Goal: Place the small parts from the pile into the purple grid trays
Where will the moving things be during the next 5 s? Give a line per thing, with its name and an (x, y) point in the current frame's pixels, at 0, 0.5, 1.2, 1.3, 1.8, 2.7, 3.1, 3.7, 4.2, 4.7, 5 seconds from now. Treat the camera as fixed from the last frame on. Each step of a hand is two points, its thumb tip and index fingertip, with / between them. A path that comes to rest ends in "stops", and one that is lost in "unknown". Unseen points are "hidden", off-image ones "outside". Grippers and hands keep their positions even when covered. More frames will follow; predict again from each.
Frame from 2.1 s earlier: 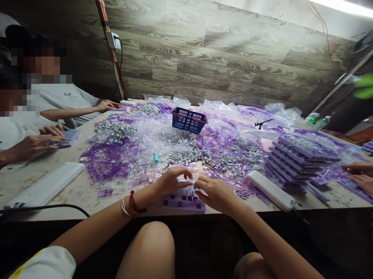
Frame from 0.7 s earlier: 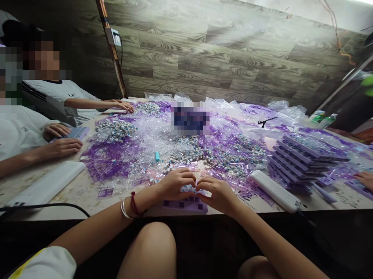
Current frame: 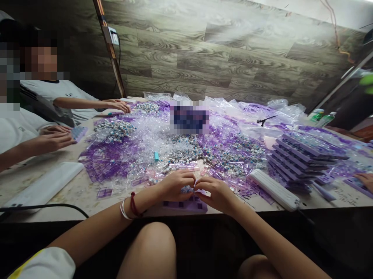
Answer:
left hand: (193, 192)/(193, 190) (194, 192)/(193, 190) (196, 193)/(194, 190) (195, 193)/(194, 191) (197, 193)/(192, 192) (196, 194)/(193, 193) (196, 190)/(193, 190) (196, 191)/(198, 182) (194, 192)/(198, 179) (177, 155)/(183, 154) (177, 159)/(182, 158)
right hand: (197, 191)/(194, 193) (198, 190)/(195, 192) (198, 191)/(195, 193) (198, 191)/(195, 193) (197, 190)/(194, 198) (197, 191)/(195, 198) (197, 191)/(196, 199) (194, 192)/(202, 190) (195, 192)/(201, 190) (193, 162)/(187, 161) (189, 163)/(184, 162)

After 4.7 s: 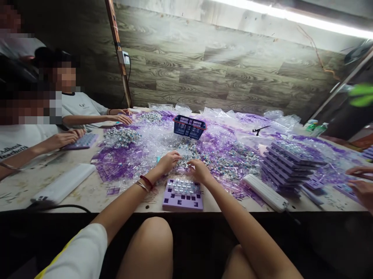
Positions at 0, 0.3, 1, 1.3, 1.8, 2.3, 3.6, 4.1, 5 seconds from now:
small clear switch part: hidden hidden (184, 165) (186, 163) (187, 192) (184, 196) hidden hidden hidden
left hand: (178, 160)/(182, 159) (177, 163)/(182, 163) (175, 160)/(179, 158) (176, 160)/(179, 158) (188, 166)/(191, 163) (186, 168)/(189, 165) (185, 177)/(189, 175) stops
right hand: (191, 167)/(186, 165) (188, 167)/(183, 166) (186, 167)/(184, 166) (186, 164)/(184, 163) (193, 195)/(187, 194) (187, 199)/(181, 201) (194, 189)/(188, 186) (194, 188)/(188, 184) (192, 187)/(184, 184)

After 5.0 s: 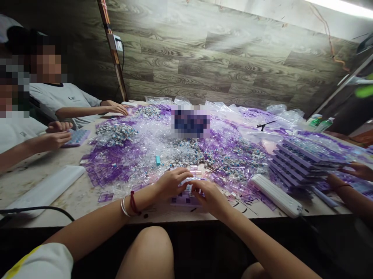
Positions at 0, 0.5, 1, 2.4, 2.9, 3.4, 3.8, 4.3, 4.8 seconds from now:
left hand: (188, 182)/(193, 179) (185, 181)/(193, 177) (183, 181)/(191, 177) (196, 196)/(192, 192) (196, 196)/(190, 192) (195, 195)/(192, 196) (194, 193)/(191, 200) (193, 194)/(188, 200) (191, 194)/(190, 190)
right hand: (196, 191)/(187, 188) (194, 193)/(185, 188) (195, 194)/(185, 185) (196, 194)/(193, 194) (195, 194)/(192, 194) (195, 194)/(191, 197) (197, 194)/(194, 204) (198, 195)/(194, 202) (196, 193)/(194, 194)

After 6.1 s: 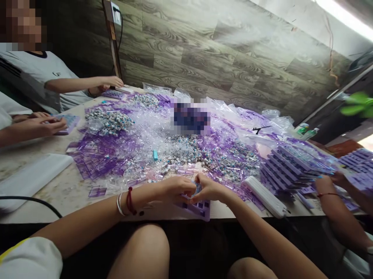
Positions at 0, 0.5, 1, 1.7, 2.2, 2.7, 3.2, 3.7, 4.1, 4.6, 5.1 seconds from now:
purple grid tray: (190, 200) (188, 192) (186, 190) (183, 193) stops
small clear switch part: hidden hidden (195, 162) (194, 185) (190, 195) (189, 193) (190, 192) (191, 194) hidden hidden hidden
left hand: (191, 201)/(188, 199) (183, 192)/(185, 191) (184, 190)/(183, 192) (192, 188)/(192, 184) (182, 181)/(187, 177) stops
right hand: (191, 203)/(195, 185) (194, 170)/(195, 167) (196, 162)/(193, 162) (194, 187)/(192, 185) (193, 196)/(190, 195) (193, 194)/(187, 195) (193, 193)/(190, 192) (193, 194)/(190, 195) stops

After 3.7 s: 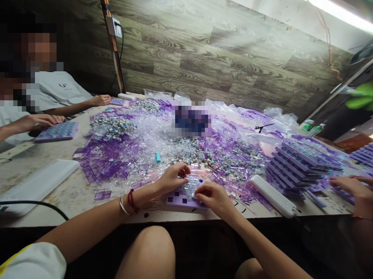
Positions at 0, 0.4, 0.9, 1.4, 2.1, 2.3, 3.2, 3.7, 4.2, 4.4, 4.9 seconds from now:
left hand: (187, 180)/(189, 176) (187, 181)/(188, 176) (186, 181)/(189, 176) (186, 181)/(189, 177) (199, 195)/(195, 189) (199, 196)/(193, 192) (195, 196)/(194, 194) (196, 196)/(194, 199) (197, 197)/(192, 200) (197, 198)/(192, 202) (193, 196)/(193, 200)
right hand: (197, 195)/(194, 195) (197, 193)/(195, 196) (197, 193)/(196, 197) (197, 194)/(195, 197) (201, 193)/(197, 189) (201, 196)/(196, 192) (200, 197)/(196, 194) (198, 195)/(196, 196) (199, 195)/(199, 201) (199, 196)/(198, 201) (197, 194)/(194, 197)

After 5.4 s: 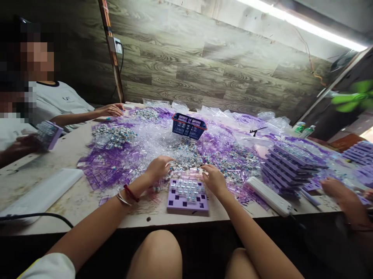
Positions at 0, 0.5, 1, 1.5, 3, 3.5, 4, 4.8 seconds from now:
small clear switch part: hidden (201, 169) (212, 197) (209, 200) (199, 197) hidden hidden hidden
left hand: (170, 165)/(175, 161) (167, 165)/(173, 161) (168, 165)/(172, 164) (168, 164)/(170, 164) (186, 178)/(192, 175) (192, 185)/(197, 185) stops
right hand: (204, 174)/(200, 169) (203, 170)/(200, 170) (216, 198)/(212, 196) (211, 204)/(209, 200) (203, 198)/(200, 200) (202, 194)/(199, 194) (202, 197)/(199, 199) (203, 198)/(199, 200)

